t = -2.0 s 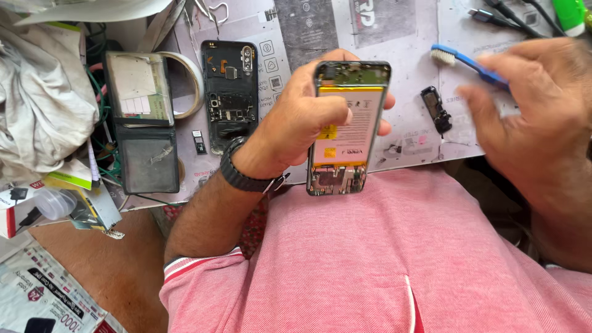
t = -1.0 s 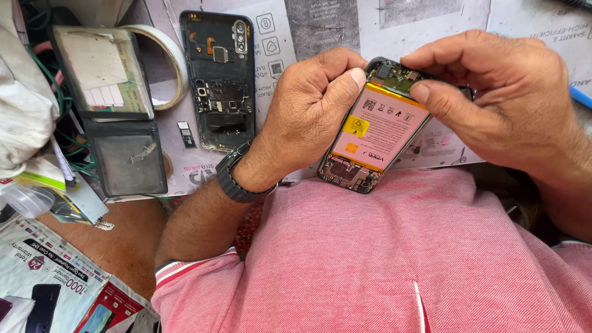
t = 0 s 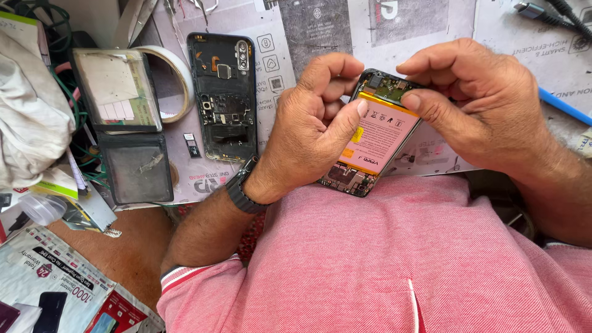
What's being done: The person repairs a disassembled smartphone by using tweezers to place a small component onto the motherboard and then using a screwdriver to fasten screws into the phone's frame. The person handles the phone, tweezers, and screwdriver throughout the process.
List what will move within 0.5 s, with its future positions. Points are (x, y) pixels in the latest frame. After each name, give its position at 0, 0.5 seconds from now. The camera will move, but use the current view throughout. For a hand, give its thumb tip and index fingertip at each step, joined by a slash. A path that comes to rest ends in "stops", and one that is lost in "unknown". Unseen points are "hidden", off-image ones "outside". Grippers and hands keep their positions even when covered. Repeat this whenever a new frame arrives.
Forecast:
opened smartphone with exposed battery: (376, 134) (360, 127)
right hand: (408, 100)/(408, 69) (477, 99)/(491, 74)

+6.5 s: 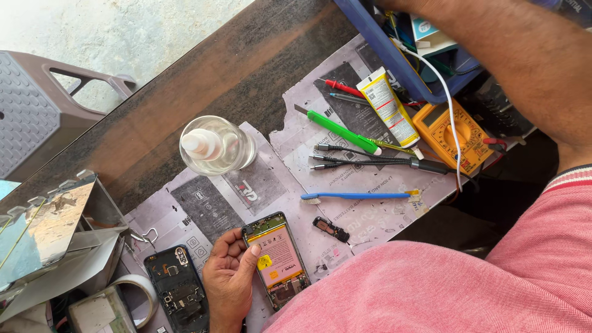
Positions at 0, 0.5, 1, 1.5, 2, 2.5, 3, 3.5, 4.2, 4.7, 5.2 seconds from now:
opened smartphone with exposed battery: (278, 261) (274, 252) (288, 206) (289, 269) (301, 295) (300, 298) (301, 298) (301, 298) (301, 298) (295, 299) (294, 299)
metal tweezers: hidden hidden (421, 146) (345, 247) (303, 273) (291, 278) (296, 276) (298, 275) (298, 276) (300, 276) (304, 272)
left hand: (254, 248)/(247, 230) (252, 238)/(245, 220) (268, 195)/(261, 177) (275, 262)/(266, 239) (286, 287)/(282, 262) (287, 292)/(283, 269) (287, 292)/(283, 268) (288, 291)/(282, 268) (288, 291)/(283, 267) (279, 288)/(282, 279) (278, 288)/(283, 287)

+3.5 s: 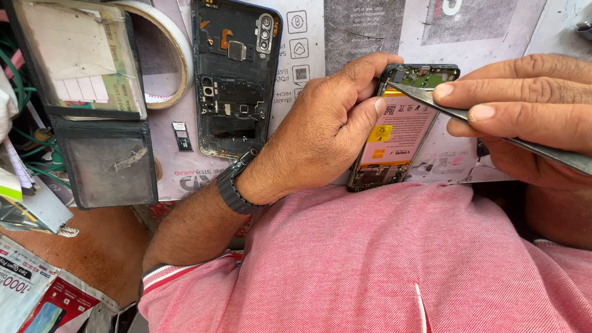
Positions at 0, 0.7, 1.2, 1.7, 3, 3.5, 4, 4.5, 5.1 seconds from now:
opened smartphone with exposed battery: (398, 130) (400, 130) (399, 131) (403, 134) (407, 133) (410, 124) stops
metal tweezers: (495, 130) (494, 132) (493, 132) (499, 128) (503, 140) (521, 117) (520, 127) (502, 118) (500, 115)
left hand: (380, 102)/(395, 56) (380, 104)/(397, 56) (380, 94)/(390, 81) (382, 95)/(383, 95) (384, 103)/(387, 79) (390, 122)/(381, 68) (390, 121)/(391, 76) (388, 125)/(391, 85) (386, 124)/(386, 86)
right hand: (454, 122)/(476, 109) (459, 133)/(472, 113) (459, 132)/(469, 114) (479, 139)/(504, 120) (487, 144)/(502, 129) (508, 135)/(540, 112) (480, 126)/(495, 105) (459, 108)/(472, 90) (459, 107)/(469, 91)

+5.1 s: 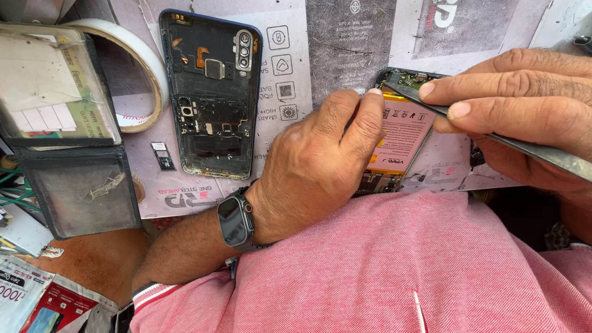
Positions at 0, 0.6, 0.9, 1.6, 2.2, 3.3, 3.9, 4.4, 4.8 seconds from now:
metal tweezers: (490, 132) (493, 130) (497, 132) (506, 134) (507, 136) (500, 146) (502, 148) (497, 142) (507, 130)
left hand: (374, 135)/(372, 96) (361, 141)/(387, 87) (374, 140)/(389, 89) (381, 150)/(392, 92) (381, 151)/(389, 97) (381, 151)/(391, 98) (383, 150)/(392, 98) (383, 149)/(390, 96) (380, 151)/(387, 95)
right hand: (448, 120)/(456, 108) (451, 124)/(464, 107) (458, 123)/(468, 107) (463, 122)/(473, 104) (466, 130)/(475, 110) (465, 145)/(461, 120) (463, 154)/(462, 124) (460, 131)/(463, 113) (502, 136)/(508, 112)

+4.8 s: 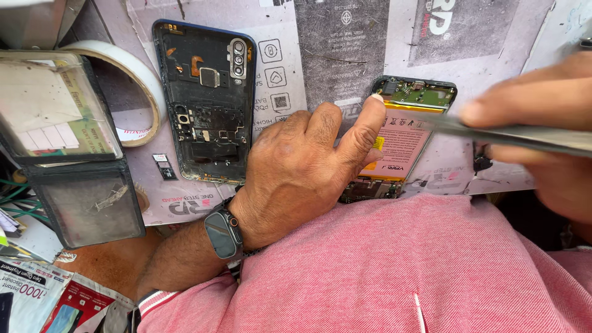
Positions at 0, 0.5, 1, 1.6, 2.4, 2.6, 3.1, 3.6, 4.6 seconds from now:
metal tweezers: (500, 132) (535, 113) (509, 94) (501, 89) (505, 90) (506, 89) (509, 86) (510, 92) (501, 79)
left hand: (374, 155)/(379, 99) (371, 154)/(376, 95) (378, 157)/(384, 96) (378, 157)/(383, 97) (379, 158)/(384, 97) (379, 157)/(386, 97) (379, 158)/(387, 98) (384, 159)/(371, 103) (382, 156)/(350, 135)
right hand: (496, 137)/(500, 114) (566, 144)/(521, 122) (444, 96)/(455, 78) (439, 87)/(448, 76) (441, 85)/(450, 74) (440, 85)/(448, 74) (445, 84)/(454, 73) (447, 89)/(456, 76) (441, 82)/(470, 68)

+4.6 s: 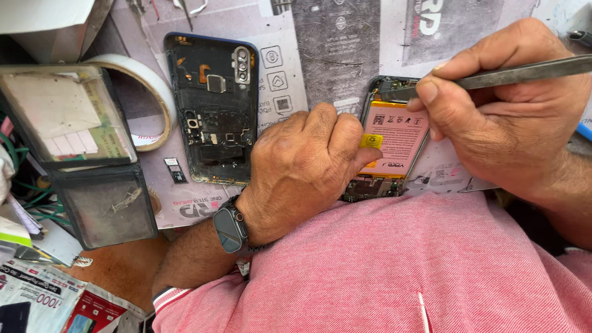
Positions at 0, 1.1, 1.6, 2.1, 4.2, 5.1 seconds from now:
opened smartphone with exposed battery: (390, 141) (389, 142) (389, 139) (389, 140) (416, 113) (418, 155)
metal tweezers: (490, 79) (482, 114) (481, 118) (485, 116) hidden outside
left hand: (378, 157)/(346, 137) (377, 157)/(342, 142) (378, 157)/(342, 142) (377, 155)/(344, 141) (381, 174)/(452, 165) (387, 188)/(370, 123)
right hand: (433, 84)/(460, 69) (413, 103)/(445, 85) (411, 104)/(445, 86) (412, 106)/(448, 87) (449, 41)/(480, 18) (447, 183)/(427, 149)

